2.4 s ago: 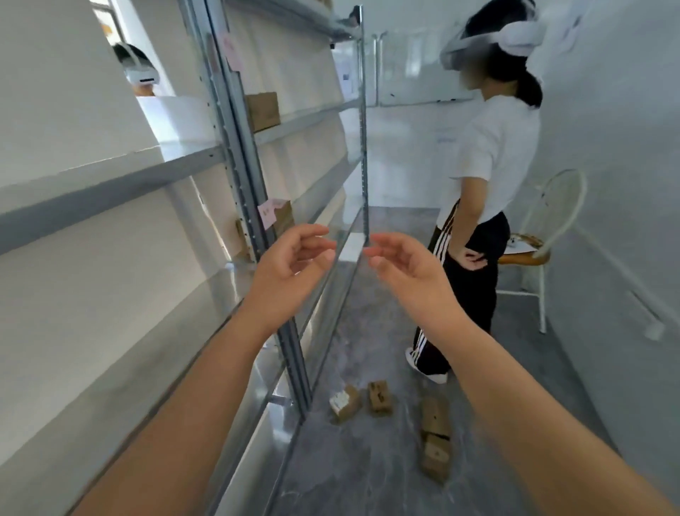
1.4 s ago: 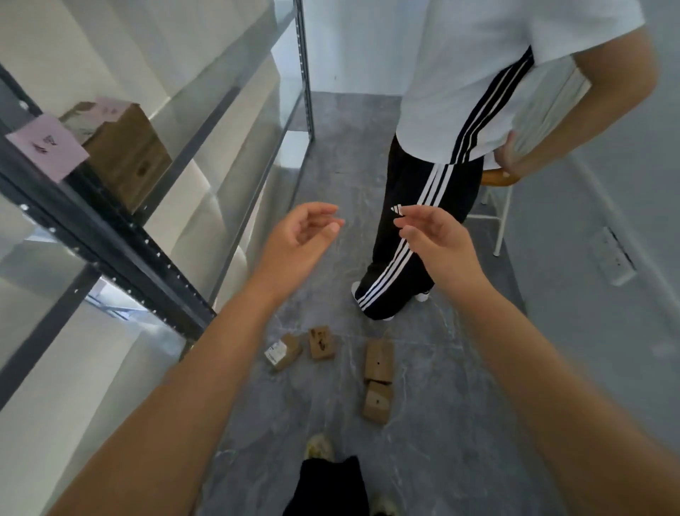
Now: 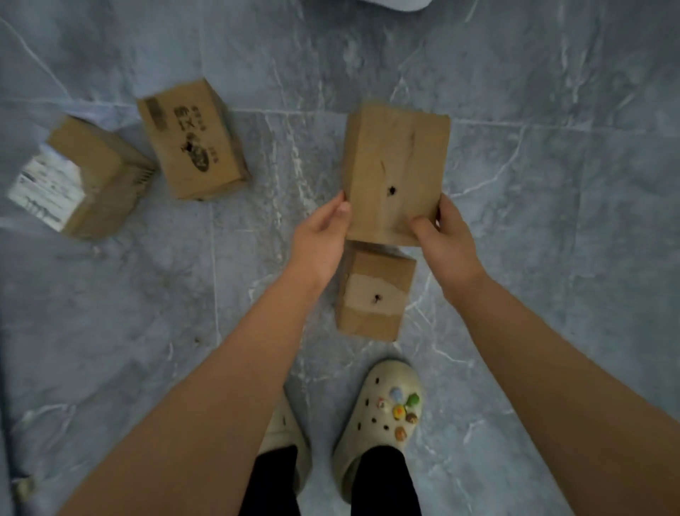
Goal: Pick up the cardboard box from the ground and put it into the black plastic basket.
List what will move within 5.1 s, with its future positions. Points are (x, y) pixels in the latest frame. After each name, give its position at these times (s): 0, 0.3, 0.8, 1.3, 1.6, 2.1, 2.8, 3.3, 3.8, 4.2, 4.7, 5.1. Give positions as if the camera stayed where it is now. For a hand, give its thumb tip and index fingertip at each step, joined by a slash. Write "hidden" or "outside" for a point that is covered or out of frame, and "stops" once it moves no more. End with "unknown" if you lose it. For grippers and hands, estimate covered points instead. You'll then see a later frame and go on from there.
cardboard box with torn white label: (395, 176) outside hidden hidden hidden hidden hidden hidden hidden hidden hidden hidden
left hand: (345, 203)/(343, 194) outside unknown
right hand: (412, 213)/(415, 186) outside unknown

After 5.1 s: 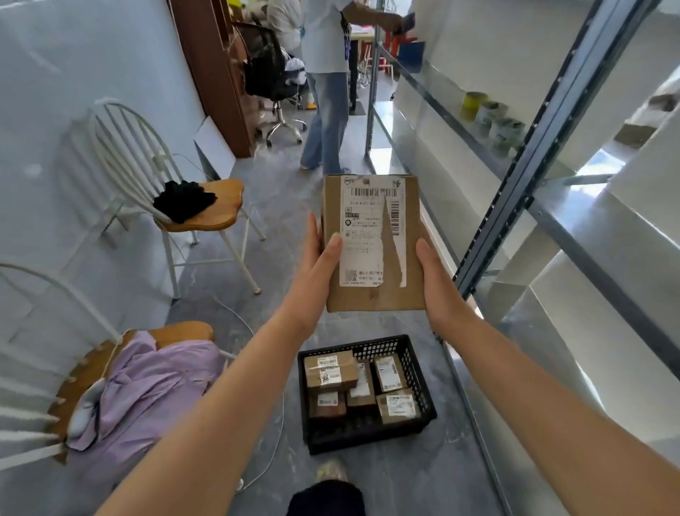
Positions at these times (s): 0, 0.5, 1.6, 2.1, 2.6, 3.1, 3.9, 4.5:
cardboard box with torn white label: (373, 243) (384, 273) (373, 365) (375, 361) (375, 361) hidden hidden hidden
left hand: (342, 232)/(312, 206) (366, 268)/(359, 260) (365, 360)/(356, 361) (380, 289)/(379, 285) (490, 170)/(499, 166) unknown
right hand: (415, 237)/(396, 223) (403, 277)/(400, 270) (385, 359)/(387, 356) (401, 295)/(399, 287) (524, 188)/(518, 171) unknown

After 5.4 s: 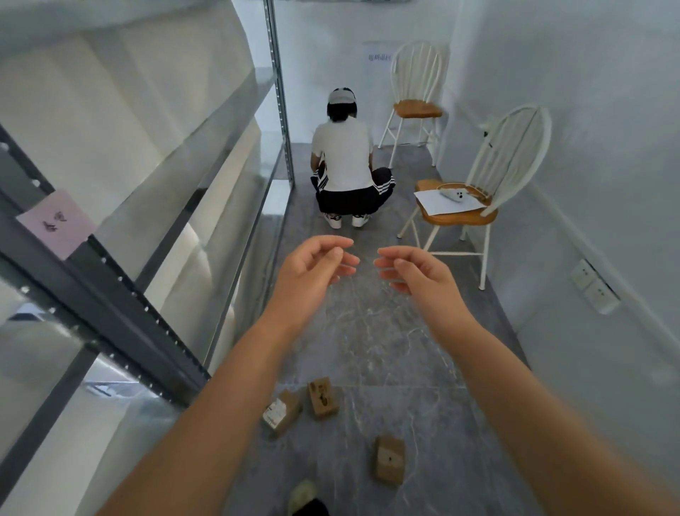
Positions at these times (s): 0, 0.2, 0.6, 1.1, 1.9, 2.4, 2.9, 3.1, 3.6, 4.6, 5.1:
cardboard box with printed Chinese characters and 2350 label: (322, 397) (322, 397) (322, 397) (322, 397) (338, 303) (361, 132) (313, 86) (299, 81) (266, 47) hidden hidden
left hand: (336, 248)/(353, 243) (306, 230)/(318, 226) (300, 280)/(308, 278) (315, 376)/(316, 374) (331, 298)/(308, 276) (341, 137)/(338, 113) (330, 137)/(278, 59) (300, 138)/(260, 47) (221, 68)/outside unknown
right hand: (396, 260)/(379, 253) (364, 238)/(350, 230) (348, 283)/(339, 279) (342, 381)/(341, 374) (331, 301)/(356, 291) (380, 131)/(353, 130) (307, 119)/(369, 64) (333, 66)/(369, 53) (318, 38)/(300, 41) unknown

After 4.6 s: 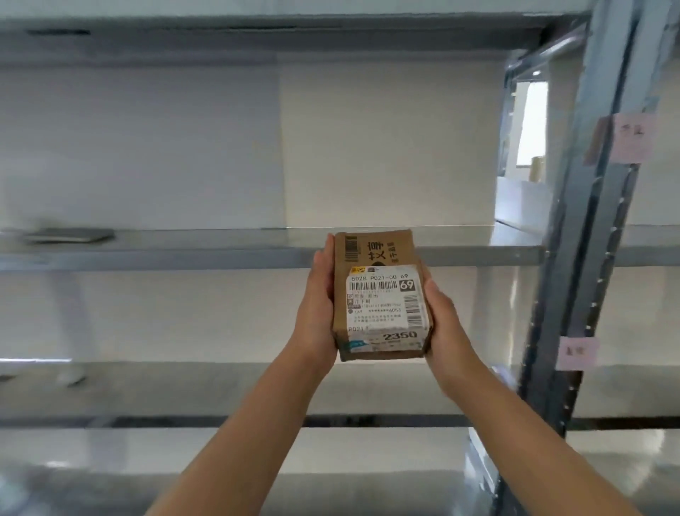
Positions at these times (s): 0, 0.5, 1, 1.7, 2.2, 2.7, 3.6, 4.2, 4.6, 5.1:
cardboard box with printed Chinese characters and 2350 label: (380, 295) outside outside outside outside outside outside outside outside outside
left hand: (330, 246)/(375, 252) outside outside outside outside outside outside outside outside outside
right hand: (420, 277)/(386, 260) (9, 324)/(10, 301) outside outside outside outside outside outside outside outside

